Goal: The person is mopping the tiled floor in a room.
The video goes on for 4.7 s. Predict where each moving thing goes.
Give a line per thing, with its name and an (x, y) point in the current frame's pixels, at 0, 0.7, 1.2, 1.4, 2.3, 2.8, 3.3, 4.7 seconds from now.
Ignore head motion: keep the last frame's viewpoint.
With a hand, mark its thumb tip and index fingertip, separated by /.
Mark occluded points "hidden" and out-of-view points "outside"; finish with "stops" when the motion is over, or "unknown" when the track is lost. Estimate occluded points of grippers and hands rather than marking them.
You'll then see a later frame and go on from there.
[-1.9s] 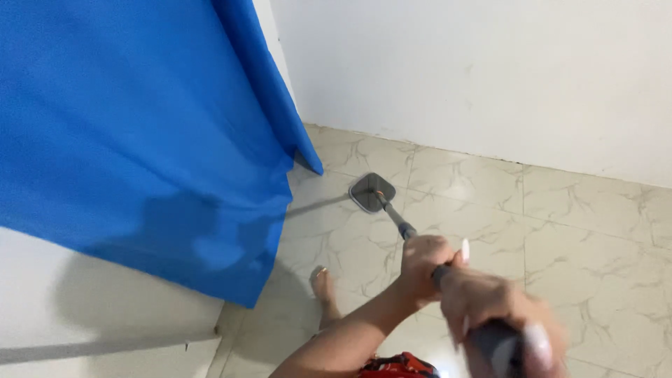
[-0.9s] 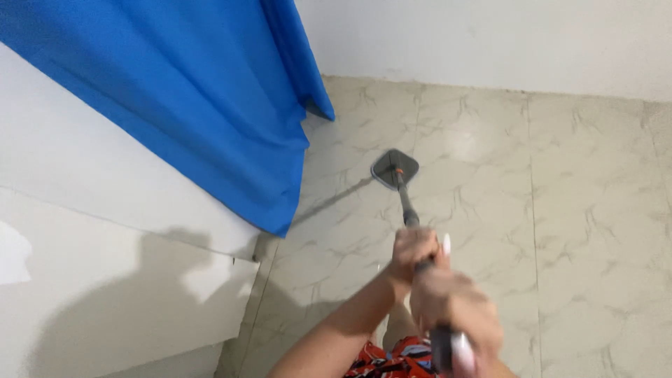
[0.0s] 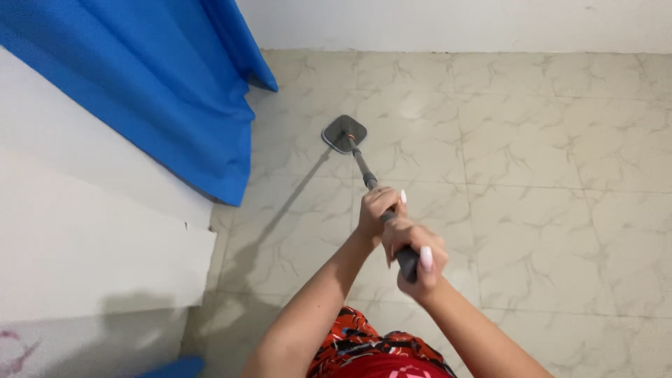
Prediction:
gray flat mop: (370, 180) (403, 226) (459, 239) (458, 222) (504, 165) (475, 155) (402, 165) (384, 66)
left hand: (401, 198)/(391, 209) (433, 245)/(420, 256) (494, 270)/(478, 272) (474, 247)/(466, 251) (521, 209)/(504, 213) (484, 193)/(473, 198) (415, 198)/(400, 194) (384, 132)/(376, 128)
right hand: (426, 249)/(399, 252) (458, 359)/(426, 327) (533, 368)/(505, 346) (502, 324)/(462, 301) (521, 237)/(548, 226) (457, 225)/(451, 212) unknown

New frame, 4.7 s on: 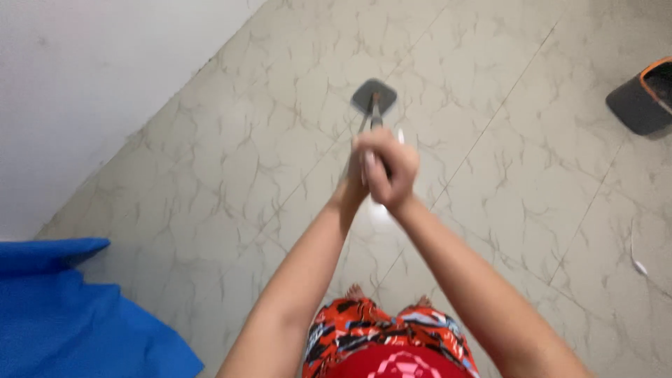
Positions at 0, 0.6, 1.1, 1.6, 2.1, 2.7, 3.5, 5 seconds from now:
gray flat mop: (376, 122) (414, 168) (424, 152) (429, 107) (467, 50) (484, 9) outside outside
left hand: (402, 164)/(386, 171) (466, 219)/(450, 219) (469, 209)/(458, 207) (475, 160)/(459, 160) (496, 102)/(485, 106) (500, 72)/(491, 71) outside outside
right hand: (374, 161)/(363, 153) (468, 242)/(451, 235) (465, 221)/(449, 217) (480, 168)/(465, 165) (510, 100)/(500, 99) (505, 74)/(500, 68) outside outside

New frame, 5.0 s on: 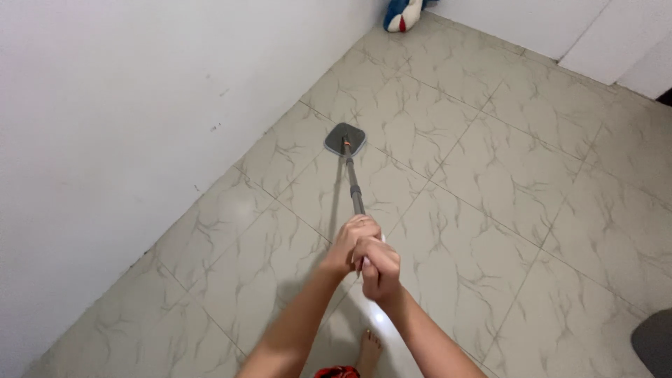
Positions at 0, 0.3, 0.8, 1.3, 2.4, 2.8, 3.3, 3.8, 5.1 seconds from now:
gray flat mop: (355, 191) (363, 180) (377, 164) (368, 128) (339, 30) (365, 4) outside outside (410, 97)
left hand: (381, 246)/(372, 243) (387, 227)/(379, 225) (410, 209)/(399, 201) (394, 166)/(387, 158) (384, 84)/(371, 78) (390, 54)/(382, 54) (404, 34)/(396, 35) (426, 46)/(416, 51) (415, 148)/(407, 142)
right hand: (367, 258)/(359, 263) (377, 237)/(370, 247) (405, 207)/(394, 215) (390, 161)/(381, 168) (366, 44)/(352, 49) (378, 18)/(370, 24) (400, 20)/(392, 25) (421, 15)/(412, 24) (405, 154)/(398, 153)

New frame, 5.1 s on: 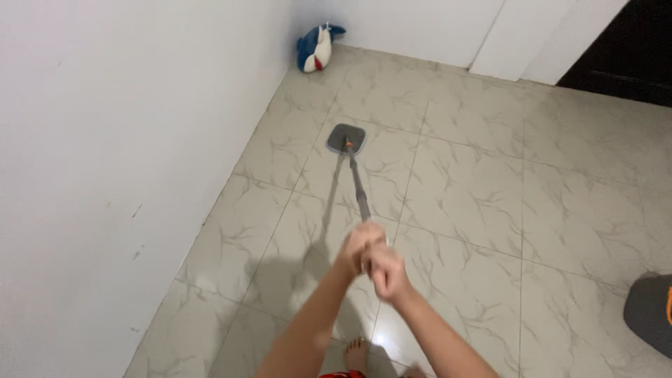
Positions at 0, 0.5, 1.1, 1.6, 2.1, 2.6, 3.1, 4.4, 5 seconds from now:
gray flat mop: (361, 195) (469, 362) (494, 342) outside (461, 229) (422, 178) (409, 136) (423, 91) (415, 54)
left hand: (386, 250)/(374, 245) outside outside outside (491, 289)/(478, 283) (443, 230)/(440, 232) (420, 172)/(421, 166) (437, 126)/(434, 123) (434, 89)/(433, 87)
right hand: (378, 265)/(370, 267) outside outside outside (496, 297)/(486, 293) (443, 231)/(439, 228) (422, 147)/(419, 147) (439, 103)/(434, 103) (434, 63)/(428, 62)

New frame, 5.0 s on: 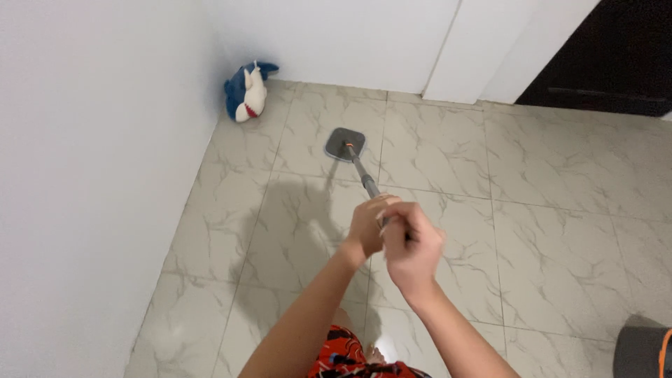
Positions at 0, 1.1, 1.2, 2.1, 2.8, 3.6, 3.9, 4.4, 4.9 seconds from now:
gray flat mop: (368, 182) (324, 102) (324, 98) (320, 116) (352, 204) (309, 184) (312, 138) (330, 137) (341, 190)
left hand: (401, 217)/(398, 211) (354, 142)/(355, 139) (353, 145)/(355, 138) (343, 154)/(339, 152) (405, 250)/(395, 247) (339, 215)/(324, 220) (319, 168)/(315, 167) (327, 181)/(333, 174) (359, 270)/(343, 260)
right hand: (396, 215)/(388, 215) (337, 119)/(332, 119) (338, 121)/(333, 121) (323, 143)/(319, 142) (417, 269)/(402, 267) (271, 245)/(265, 244) (287, 176)/(290, 174) (319, 171)/(333, 162) (351, 194)/(345, 201)

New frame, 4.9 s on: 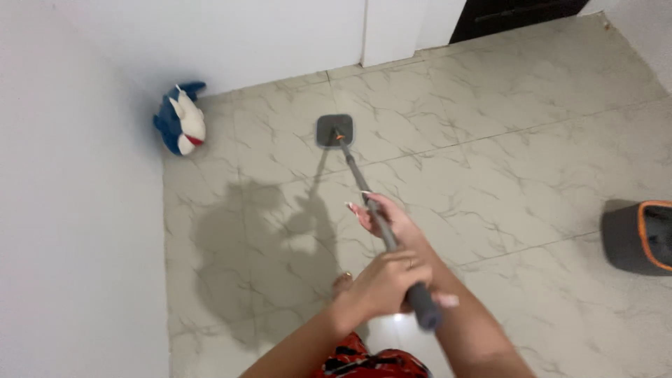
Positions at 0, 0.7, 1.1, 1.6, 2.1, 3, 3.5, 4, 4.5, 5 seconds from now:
gray flat mop: (370, 202) (457, 256) (583, 329) (665, 339) outside outside outside outside outside outside
left hand: (438, 289)/(416, 283) outside outside outside outside outside outside (637, 306)/(639, 297) (665, 257)/outside outside
right hand: (371, 197)/(366, 205) (443, 231)/(451, 238) (536, 303)/(535, 308) (612, 335)/(599, 340) (670, 331)/(657, 323) outside outside (659, 275)/(670, 275) outside outside

